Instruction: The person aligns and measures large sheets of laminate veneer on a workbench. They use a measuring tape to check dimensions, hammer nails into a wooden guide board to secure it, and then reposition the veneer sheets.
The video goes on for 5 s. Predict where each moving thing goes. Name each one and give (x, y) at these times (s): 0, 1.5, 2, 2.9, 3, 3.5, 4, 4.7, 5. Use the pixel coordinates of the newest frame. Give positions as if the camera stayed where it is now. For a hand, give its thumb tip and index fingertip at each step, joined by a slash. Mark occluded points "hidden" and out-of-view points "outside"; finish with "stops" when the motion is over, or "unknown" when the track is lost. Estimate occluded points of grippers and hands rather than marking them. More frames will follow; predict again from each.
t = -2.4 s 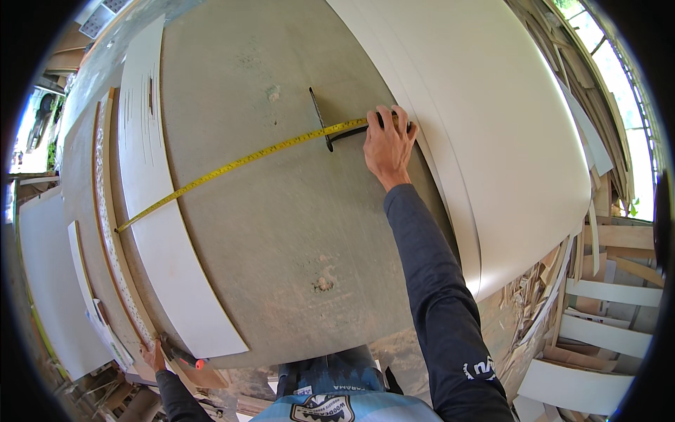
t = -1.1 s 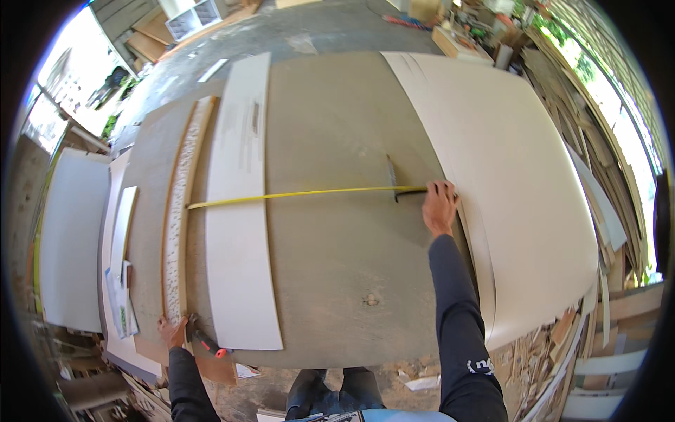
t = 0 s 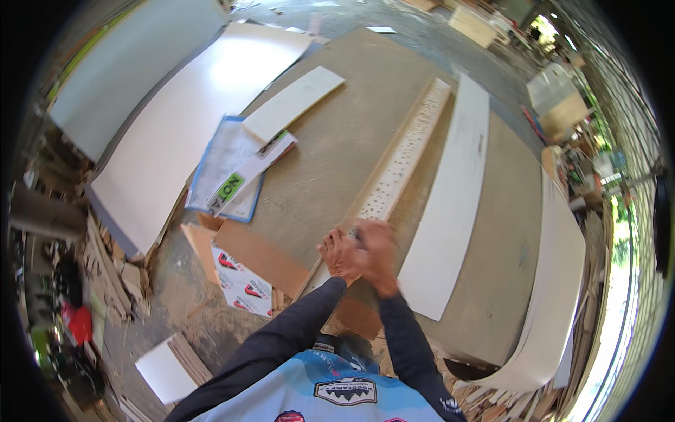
yellow and black tape measure: (361, 234) (301, 212) stops
claw hammer with black and orange handle: hidden (374, 268) (367, 255) (424, 183) (406, 187) (413, 179) (443, 127) (456, 107) (453, 104)
long speckled wooden guide board: (392, 174) (386, 193) (388, 190) (392, 184) (390, 183) (393, 176) (402, 163) (405, 154) (402, 157)
left hand: (372, 254)/(338, 227) (387, 201)/(370, 169) unknown
right hand: (354, 247)/(353, 233) (371, 280)/(377, 285) (358, 274)/(366, 275) (413, 188)/(417, 199) (404, 193)/(411, 203) (407, 187)/(411, 200) (438, 131)/(439, 145) (443, 112)/(448, 123) (440, 111)/(444, 123)

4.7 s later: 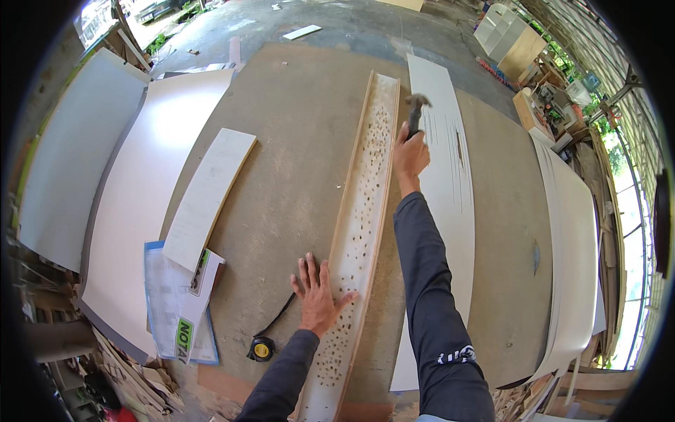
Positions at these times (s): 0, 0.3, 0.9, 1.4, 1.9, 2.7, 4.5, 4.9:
claw hammer with black and orange handle: (413, 120) (407, 117) (366, 239) (288, 263) (268, 301) stops
long speckled wooden guide board: (361, 227) (357, 233) (350, 244) (366, 239) stops
long white laminate strip: (450, 206) (450, 206) (450, 206) (450, 206) (420, 217) (387, 272) (444, 271) (444, 271)
large cream laminate sheet with dark backing: (572, 253) (572, 253) (572, 253) (572, 253) (572, 253) (572, 253) (572, 253) (547, 303)
right hand: (397, 129)/(408, 139) (393, 129)/(403, 141) (366, 247)/(366, 258) (291, 292)/(305, 285) (427, 349)/(451, 340) (391, 404)/(391, 398) unknown

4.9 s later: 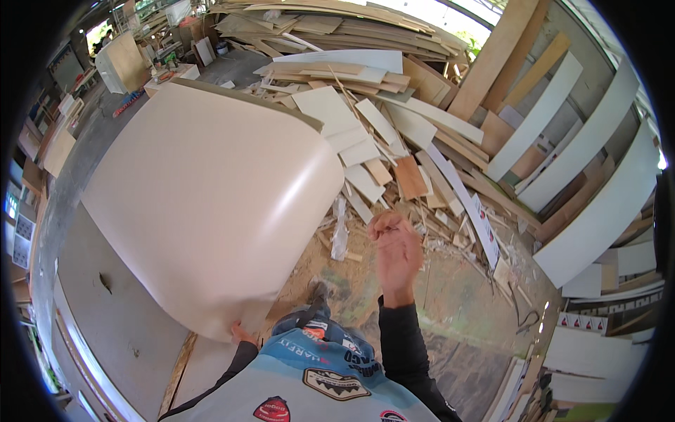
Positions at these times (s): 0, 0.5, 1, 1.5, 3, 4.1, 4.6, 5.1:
large cream laminate sheet with dark backing: (216, 200) (224, 177) (225, 174) (225, 180) (236, 181) (351, 210) (403, 226) (353, 204)
left hand: (238, 322)/(238, 320) (227, 336)/(228, 336) (245, 362)/(237, 365) (247, 358)/(232, 368) (297, 314)/(289, 307) (373, 274)/(363, 264) (335, 240)/(320, 226) (320, 201)/(305, 184)
right hand: (409, 224)/(386, 228) (345, 168)/(343, 169) (336, 174)/(329, 176) (314, 194)/(307, 196) (386, 254)/(388, 257) (486, 239)/(474, 231) (517, 273)/(513, 257) (487, 298)/(487, 299)

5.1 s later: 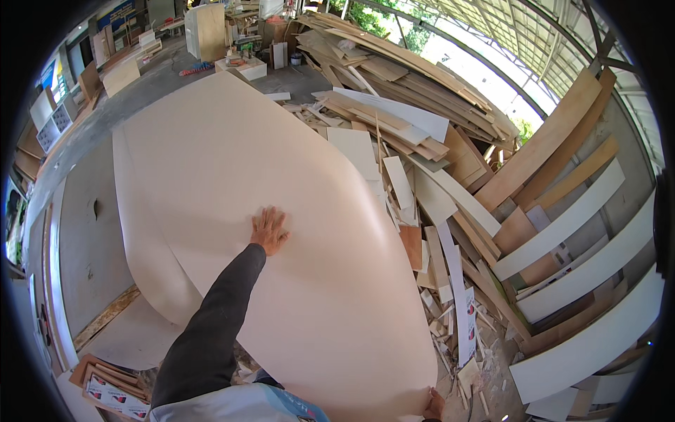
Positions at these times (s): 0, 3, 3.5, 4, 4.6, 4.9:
large cream laminate sheet with dark backing: (306, 248) (288, 194) (311, 205) (217, 126) (279, 153) (280, 151)
left hand: (289, 235)/(283, 214) (139, 160)/(140, 164) (137, 167)/(136, 169) (183, 181)/(180, 178) (193, 203)/(188, 202) (199, 210)/(197, 206)

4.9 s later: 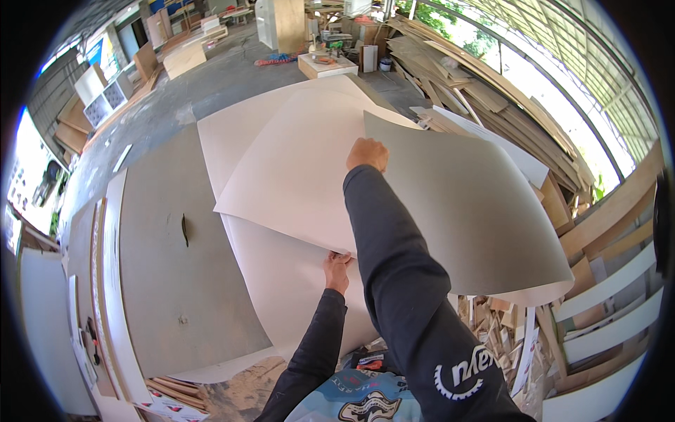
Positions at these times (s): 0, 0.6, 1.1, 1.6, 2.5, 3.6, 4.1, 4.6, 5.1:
large cream laminate sheet with dark backing: (469, 216) (443, 192) (404, 180) (402, 179) (416, 186) (410, 208) (348, 332) (319, 400) (268, 407)
left hand: (348, 254)/(344, 249) (385, 278)/(381, 274) (311, 243)/(305, 247) (278, 224)/(272, 232) (266, 216)/(252, 208) (197, 217)/(181, 209) outside unknown
right hand: (362, 156)/(361, 158) (331, 161)/(330, 162) (353, 225)/(358, 229) (463, 273)/(469, 276) (429, 273)/(441, 274) (458, 286)/(472, 281) (446, 321)/(452, 315) (439, 361)/(440, 355) (407, 389)/(407, 384)

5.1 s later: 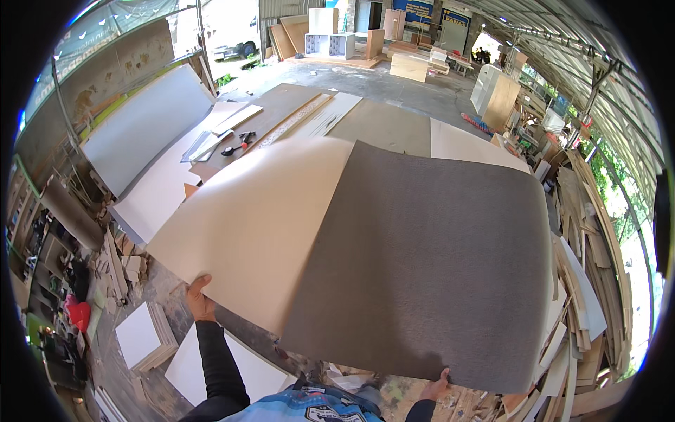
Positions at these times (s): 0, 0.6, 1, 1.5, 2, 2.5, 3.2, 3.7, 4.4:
large cream laminate sheet with dark backing: (401, 264) (402, 273) (406, 276) (409, 271) (416, 273) (410, 266) (408, 262) (421, 264) (430, 267)
left hand: (206, 279)/(202, 269) (211, 283)/(214, 279) (273, 315)/(292, 317) (294, 320)/(295, 321) (306, 327)/(300, 322) (286, 317)/(280, 316) (268, 309)/(266, 309) (258, 298)/(237, 298) (435, 297)/(423, 294)
right hand: (448, 368)/(447, 368) (443, 373)/(446, 376) (456, 380)/(449, 382) (463, 376)/(453, 373) (420, 371)/(431, 369) (447, 371)/(444, 374) (451, 370)/(445, 375) (453, 376)/(451, 380) (449, 366)/(456, 370)

